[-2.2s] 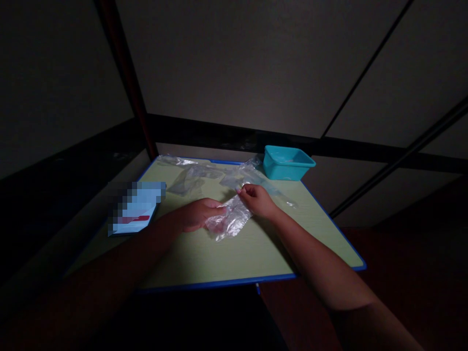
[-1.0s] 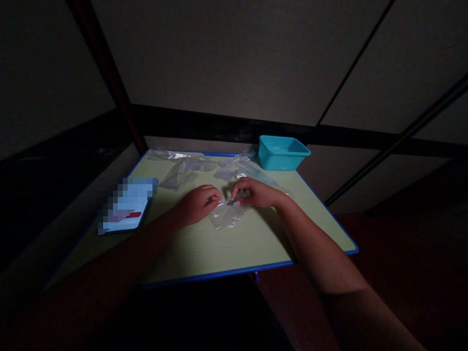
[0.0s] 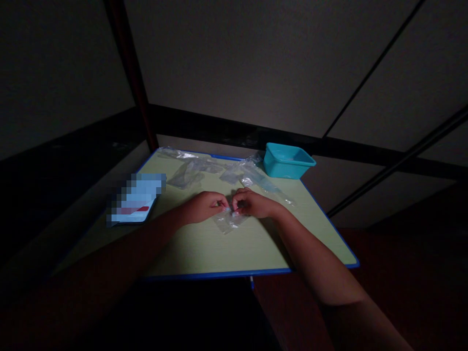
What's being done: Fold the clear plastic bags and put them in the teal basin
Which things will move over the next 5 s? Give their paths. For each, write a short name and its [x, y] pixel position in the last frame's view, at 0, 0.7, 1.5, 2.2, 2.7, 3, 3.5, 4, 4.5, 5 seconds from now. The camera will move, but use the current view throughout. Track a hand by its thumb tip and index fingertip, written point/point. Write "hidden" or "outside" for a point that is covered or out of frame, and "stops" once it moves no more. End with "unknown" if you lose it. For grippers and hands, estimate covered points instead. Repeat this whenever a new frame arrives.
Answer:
clear plastic bag: [229, 219] [235, 217] [238, 213] [235, 214] [232, 215] [232, 212] [226, 212] [226, 214] [222, 218] [226, 215]
left hand: [226, 208]/[228, 210] [230, 214]/[230, 217] [233, 225]/[239, 220] [233, 225]/[241, 221] [234, 225]/[240, 223] [234, 220]/[237, 221] [225, 190]/[219, 195] [229, 199]/[221, 198] [222, 205]/[218, 201] [224, 206]/[218, 201]
right hand: [235, 214]/[235, 213] [243, 201]/[246, 195] [244, 205]/[248, 202] [238, 209]/[243, 206] [235, 202]/[237, 209] [234, 199]/[235, 200] [231, 211]/[222, 193] [223, 234]/[221, 194] [236, 258]/[215, 219] [234, 196]/[237, 201]

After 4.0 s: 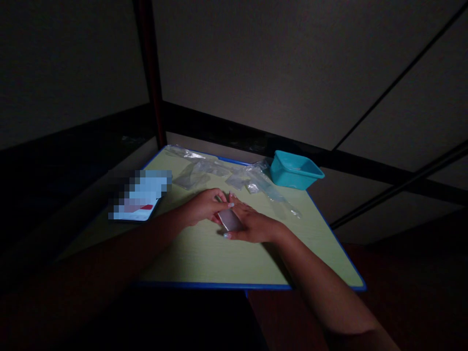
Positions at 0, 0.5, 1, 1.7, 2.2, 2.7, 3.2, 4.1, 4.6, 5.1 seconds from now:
left hand: [235, 204]/[227, 203] [227, 210]/[223, 205] [229, 211]/[223, 205] [227, 210]/[225, 205] [225, 211]/[227, 205] [230, 200]/[226, 199] [230, 215]/[241, 212] [228, 232]/[236, 210] [227, 185]/[235, 176] [208, 169]/[224, 180]
right hand: [226, 241]/[227, 198] [238, 269]/[219, 224] [239, 202]/[242, 207] [234, 212]/[238, 212] [227, 245]/[228, 229] [229, 231]/[232, 231] [228, 233]/[237, 231] [236, 197]/[231, 208] [240, 196]/[229, 201] [239, 191]/[226, 198]

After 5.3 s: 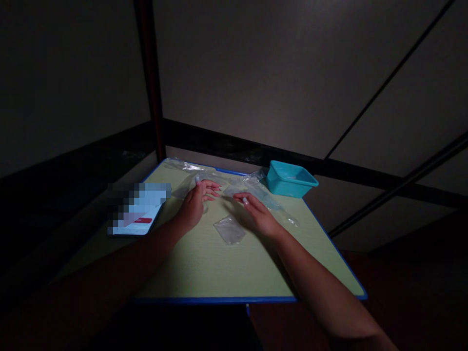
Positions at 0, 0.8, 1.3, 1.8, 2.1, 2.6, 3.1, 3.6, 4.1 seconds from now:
clear plastic bag: [230, 230] [230, 230] [230, 230] hidden hidden hidden [229, 233] [232, 230] [231, 211]
left hand: [202, 178]/[219, 189] [203, 182]/[219, 188] [200, 180]/[214, 186] [197, 177]/[209, 181] [195, 176]/[205, 180] [199, 178]/[208, 182] [203, 178]/[209, 186] [234, 213]/[232, 204] [225, 201]/[223, 206]
right hand: [243, 201]/[233, 196] [212, 245]/[207, 218] [212, 234]/[213, 208] [211, 246]/[205, 219] [212, 243]/[205, 217] [212, 236]/[206, 213] [224, 222]/[236, 214] [224, 222]/[230, 218] [231, 211]/[236, 211]

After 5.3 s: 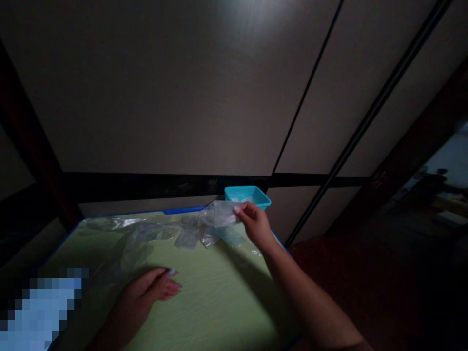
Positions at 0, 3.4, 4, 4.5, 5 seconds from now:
clear plastic bag: [222, 214] [244, 202] hidden hidden hidden
clear plastic bag: [139, 244] [139, 244] [159, 256] [171, 317] [172, 275]
left hand: [174, 273]/[175, 276] [161, 275]/[146, 260] [160, 264]/[166, 258] [180, 289]/[179, 262] [157, 258]/[154, 246]
right hand: [236, 208]/[239, 214] [241, 196]/[240, 197] [182, 271]/[182, 256] [173, 291]/[168, 286] [196, 250]/[189, 255]

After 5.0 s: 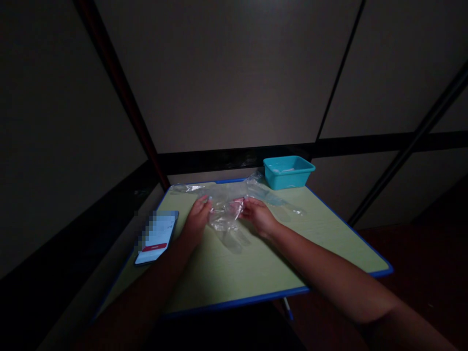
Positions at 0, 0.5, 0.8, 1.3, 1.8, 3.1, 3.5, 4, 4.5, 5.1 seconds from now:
clear plastic bag: [226, 216] [229, 219] [225, 210] [225, 212] [225, 217] [239, 236] [237, 235] stops
left hand: [214, 201]/[211, 197] [216, 201]/[221, 204] [204, 194]/[213, 192] [204, 197]/[217, 199] [208, 197]/[212, 198] [218, 213]/[216, 204] [224, 218]/[223, 204] [230, 233]/[229, 215] [235, 245]/[232, 216] [237, 247]/[235, 217]
right hand: [241, 199]/[236, 202] [239, 207]/[241, 208] [246, 196]/[243, 201] [243, 199]/[247, 203] [237, 209]/[240, 209] [246, 211]/[250, 214] [243, 209]/[244, 207] [243, 256]/[241, 247] [245, 246]/[243, 247] [242, 245]/[246, 247]

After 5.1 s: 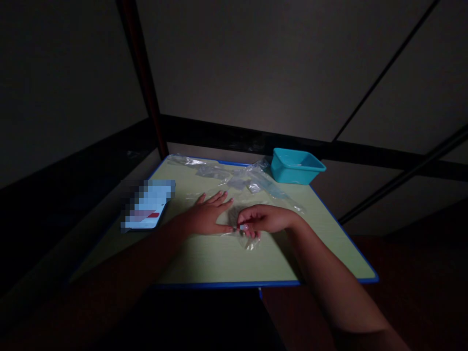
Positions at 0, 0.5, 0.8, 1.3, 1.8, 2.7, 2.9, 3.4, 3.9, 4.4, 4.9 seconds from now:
left hand: [231, 230]/[233, 200] [227, 214]/[232, 199] [228, 214]/[231, 198] [230, 225]/[232, 200] unknown
right hand: [241, 231]/[243, 233] [240, 221]/[237, 222] [247, 227]/[244, 222] [255, 249]/[253, 245] [257, 247]/[253, 237] [249, 217]/[247, 217] [245, 213]/[245, 214] [240, 203]/[241, 213] [245, 187]/[244, 197] [246, 188]/[245, 195] [246, 199]/[244, 191]

